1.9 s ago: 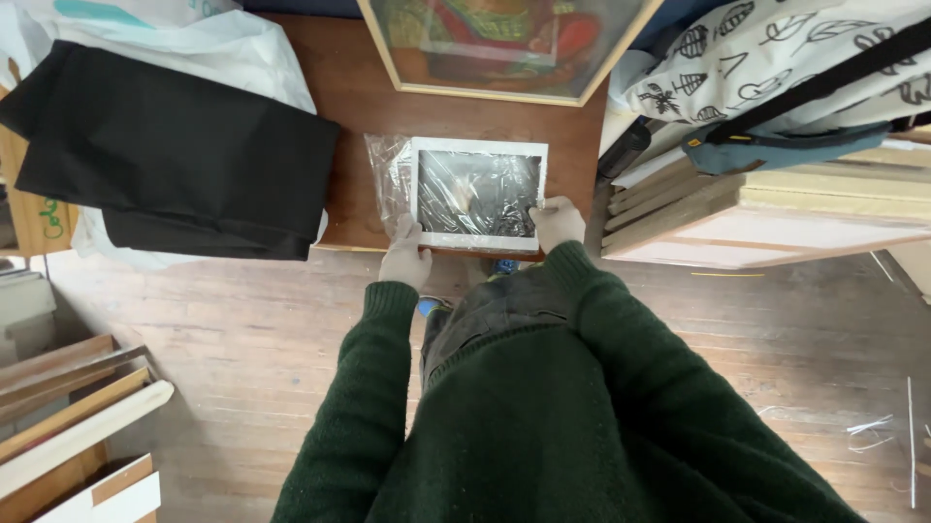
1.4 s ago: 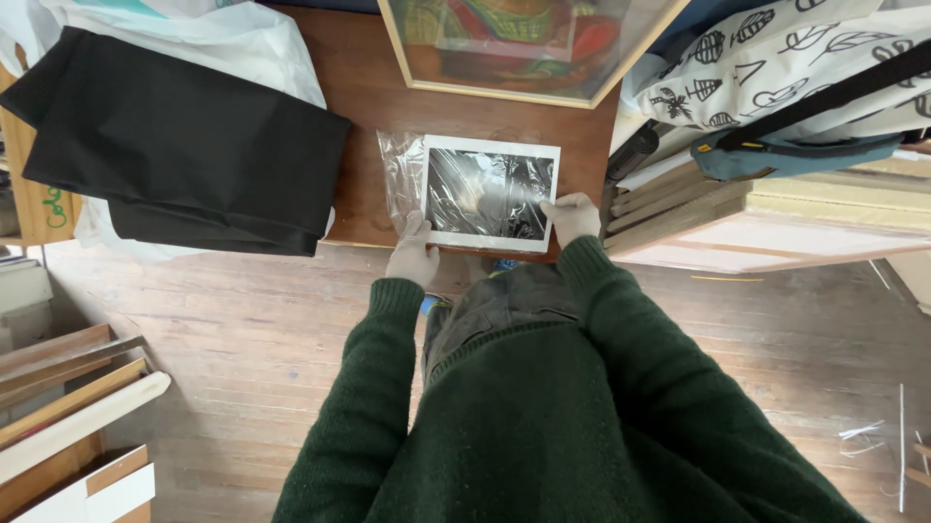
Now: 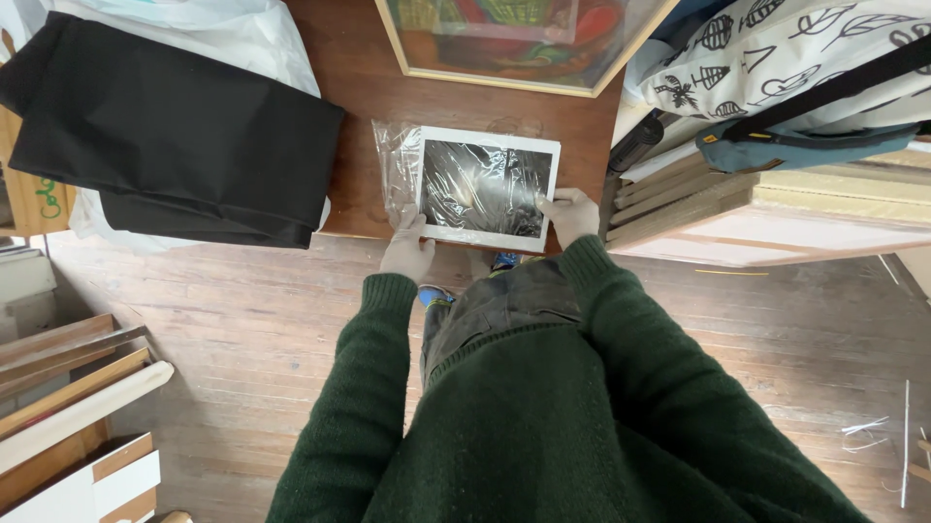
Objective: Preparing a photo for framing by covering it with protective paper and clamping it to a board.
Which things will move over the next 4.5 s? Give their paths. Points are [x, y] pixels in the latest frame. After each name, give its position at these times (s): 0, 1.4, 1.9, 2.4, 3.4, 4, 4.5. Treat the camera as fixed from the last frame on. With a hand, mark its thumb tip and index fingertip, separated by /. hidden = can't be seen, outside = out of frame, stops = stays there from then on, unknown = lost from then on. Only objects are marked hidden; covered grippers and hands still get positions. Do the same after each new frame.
photo print of a pale flower on black: [486, 189] [625, 225] [607, 396] outside outside outside outside
left hand: [430, 239]/[419, 215] [416, 255]/[422, 238] [454, 297]/[463, 283] [463, 415]/[479, 415] outside outside outside
right hand: [541, 201]/[552, 197] [690, 241]/[683, 243] [632, 384]/[634, 387] outside outside outside outside

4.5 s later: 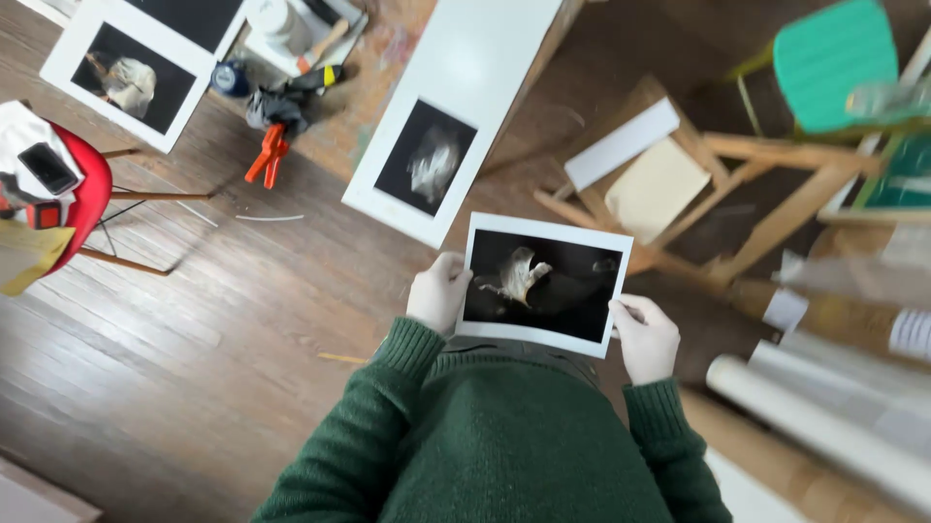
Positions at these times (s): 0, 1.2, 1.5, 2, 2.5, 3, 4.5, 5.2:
photo print of a pale flower on black: [543, 285] [507, 74] [480, 62] [483, 23] [484, 32] [476, 51] [528, 36] [567, 37]
left hand: [468, 267]/[465, 256] [458, 127]/[457, 127] [445, 120]/[441, 122] [461, 81]/[456, 85] [441, 78]/[437, 82] [419, 20]/[423, 19] [485, 97]/[479, 98] [493, 80]/[498, 72]
right hand: [616, 301]/[616, 294] [567, 20]/[565, 20] outside/[526, 0] outside outside [538, 82]/[529, 92] outside [631, 2]/outside

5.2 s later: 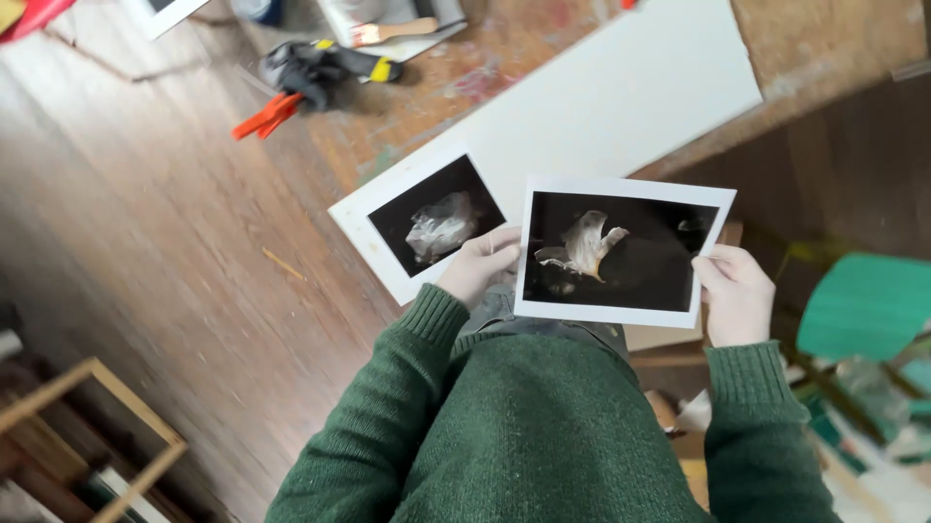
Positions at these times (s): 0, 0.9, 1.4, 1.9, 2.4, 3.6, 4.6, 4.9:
photo print of a pale flower on black: [617, 251] [563, 311] [570, 393] [569, 385] [529, 370] [589, 390] [595, 390] [598, 393]
beige protective paper sheet: [662, 334] [662, 334] [662, 334] [662, 334] [659, 337] [700, 391] [725, 466] [749, 472]
left hand: [516, 249]/[531, 232] [541, 324]/[546, 313] [547, 405]/[550, 391] [544, 402]/[544, 393] [512, 393]/[511, 379] [562, 409]/[565, 393] [574, 404]/[579, 387] [572, 408]/[576, 391]
right hand: [700, 262]/[701, 251] [666, 443]/[693, 464] [654, 454]/[651, 456] [612, 383]/[621, 372] [593, 350]/[597, 339] [715, 415]/[721, 409] outside/[852, 509] outside/[853, 511]

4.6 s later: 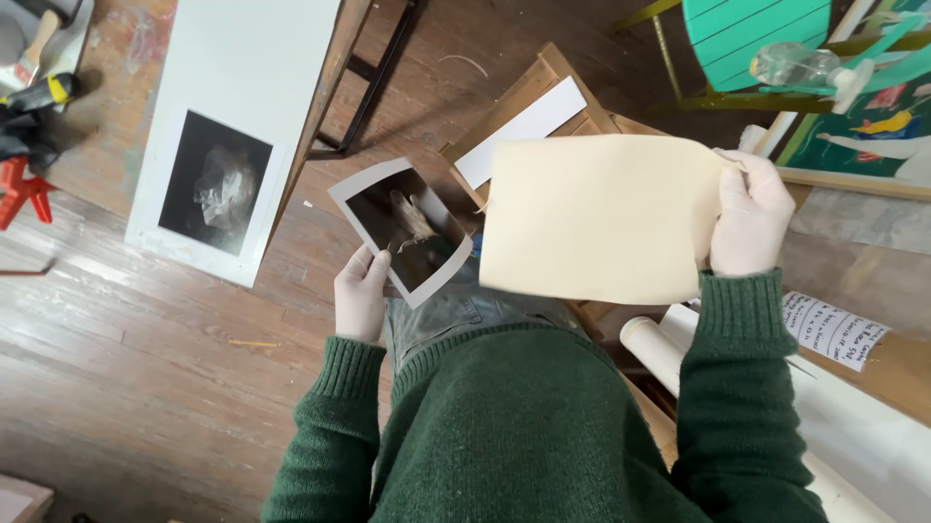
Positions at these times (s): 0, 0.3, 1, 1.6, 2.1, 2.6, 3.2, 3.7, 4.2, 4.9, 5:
photo print of a pale flower on black: [404, 230] [408, 230] [451, 221] [569, 362] [503, 196] [490, 199] hidden hidden hidden hidden hidden
beige protective paper sheet: [599, 219] [622, 205] [600, 272] [547, 257] [540, 269] [532, 263] [533, 256] [524, 249] [525, 250] [520, 257] [518, 257]
left hand: [384, 254]/[392, 239] [382, 259]/[390, 244] [439, 248]/[448, 233] [456, 300]/[468, 302] [429, 298]/[451, 288] [428, 294]/[439, 286] [425, 286]/[426, 299] [416, 283]/[419, 296] stops
right hand: [730, 170]/[720, 155] [721, 168]/[711, 153] [696, 189]/[681, 176] [626, 199]/[610, 192] [629, 199]/[611, 189] [625, 195]/[607, 192] [634, 194]/[608, 194] [609, 219]/[592, 206] [590, 234]/[582, 213] [587, 241]/[581, 220] [586, 241]/[582, 220]

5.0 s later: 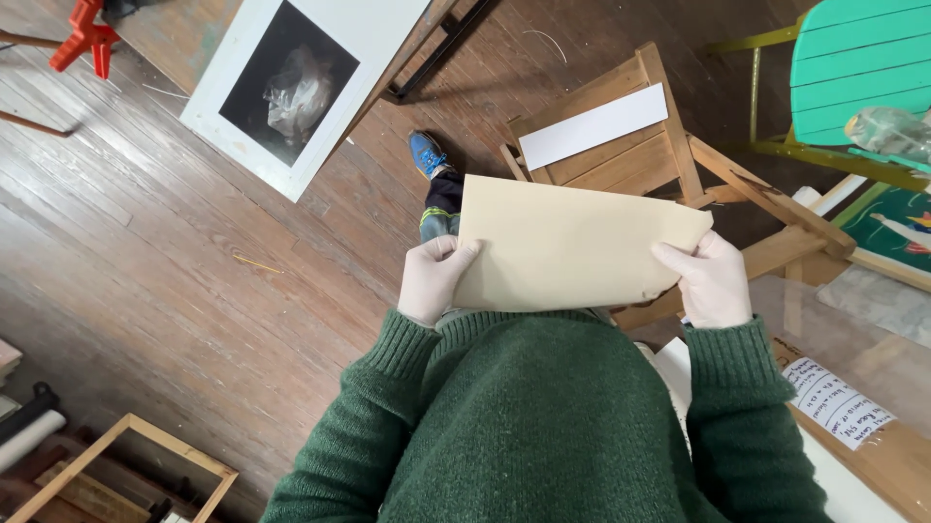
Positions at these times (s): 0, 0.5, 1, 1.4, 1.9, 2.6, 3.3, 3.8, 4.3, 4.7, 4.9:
beige protective paper sheet: [577, 245] [578, 245] [577, 239] [574, 238] [518, 242] [526, 211] [541, 227] [546, 231] [535, 232] [527, 231] [525, 230]
left hand: [476, 243]/[476, 259] [481, 243]/[480, 252] [480, 238]/[480, 251] [480, 236]/[483, 241] [496, 238]/[493, 233] [471, 233]/[479, 201] [470, 230]/[463, 191] [478, 247]/[463, 191] [465, 243]/[456, 206] [456, 244]/[429, 183] [454, 245]/[433, 186]
right hand: [663, 246]/[662, 224] [660, 245]/[659, 225] [658, 240]/[656, 223] [654, 237]/[650, 220] [630, 212]/[674, 136] [585, 192]/[584, 182] [611, 196]/[616, 157] [612, 198]/[617, 165] [602, 200]/[610, 169] [597, 203]/[610, 160] [592, 204]/[605, 164]

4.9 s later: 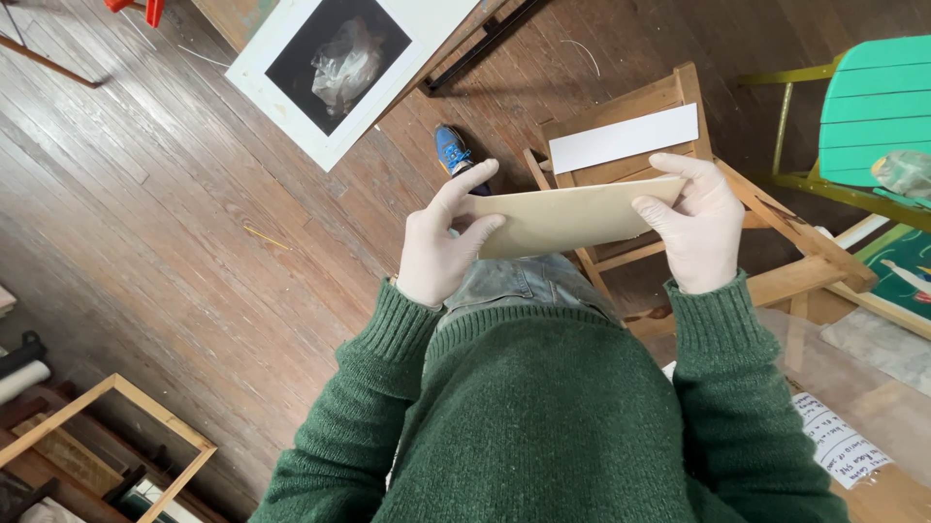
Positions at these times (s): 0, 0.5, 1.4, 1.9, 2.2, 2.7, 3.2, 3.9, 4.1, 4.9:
beige protective paper sheet: [570, 218] [566, 225] [563, 236] [556, 238] [556, 224] [554, 194] [522, 152] outside outside outside
left hand: [499, 223]/[488, 163] [491, 224]/[497, 193] [540, 232]/[543, 226] [468, 197]/[474, 183] [435, 174]/[434, 161] [442, 182]/[441, 178] [424, 161]/[424, 163] [386, 1]/[378, 13] outside outside
right hand: [638, 201]/[656, 163] [635, 205]/[649, 178] [577, 233]/[584, 204] [632, 274]/[618, 240] [656, 251]/[639, 246] [627, 214]/[627, 217] [585, 152]/[598, 150] outside outside outside

